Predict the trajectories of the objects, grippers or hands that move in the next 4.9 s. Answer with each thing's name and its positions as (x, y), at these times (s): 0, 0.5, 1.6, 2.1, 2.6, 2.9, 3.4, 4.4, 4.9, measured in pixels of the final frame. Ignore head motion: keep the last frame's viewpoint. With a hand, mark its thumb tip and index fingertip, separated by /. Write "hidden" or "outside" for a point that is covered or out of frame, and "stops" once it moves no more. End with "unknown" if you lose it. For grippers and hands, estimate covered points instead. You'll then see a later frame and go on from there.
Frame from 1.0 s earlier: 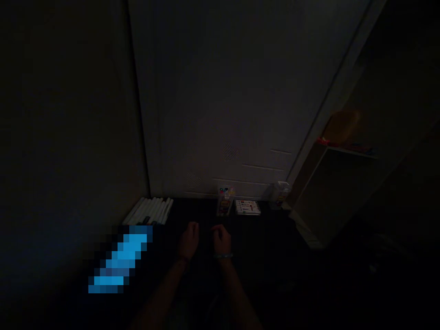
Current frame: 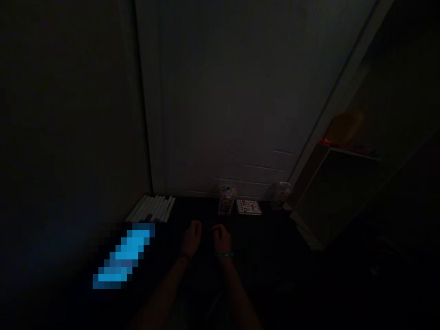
white marker pen: (170, 209) (170, 209) (186, 211) (210, 231) (211, 230) (212, 231) (213, 229) (214, 221) (207, 229)
left hand: (201, 225)/(202, 226) (201, 225)/(202, 226) (177, 220)/(177, 220) (197, 226)/(199, 232) (199, 229)/(201, 228) (198, 228)/(200, 230) (199, 229)/(200, 226) (194, 226)/(195, 223) (195, 228)/(196, 222)
right hand: (218, 230)/(212, 229) (218, 231)/(212, 230) (213, 230)/(209, 231) (226, 223)/(223, 220) (228, 222)/(224, 225) (229, 222)/(228, 222) (229, 222)/(228, 225) (232, 222)/(228, 225) (226, 225)/(223, 227)

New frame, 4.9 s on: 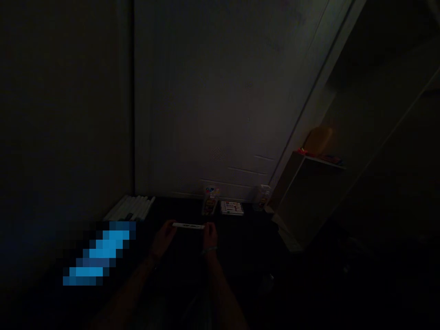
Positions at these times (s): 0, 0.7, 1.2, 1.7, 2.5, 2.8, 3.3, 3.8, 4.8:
white marker pen: (188, 225) (192, 230) (195, 227) (193, 228) (191, 230) (192, 228) (197, 218) stops
left hand: (177, 227)/(178, 222) (180, 228)/(181, 230) (181, 228)/(182, 227) (178, 226)/(181, 226) (177, 227)/(180, 225) (177, 227)/(178, 225) (185, 217)/(186, 216) (185, 217)/(187, 217) (182, 219)/(184, 218)
right hand: (208, 225)/(205, 227) (212, 223)/(206, 227) (212, 225)/(210, 223) (213, 225)/(209, 224) (211, 225)/(207, 225) (209, 223)/(206, 224) (213, 215)/(209, 216) stops

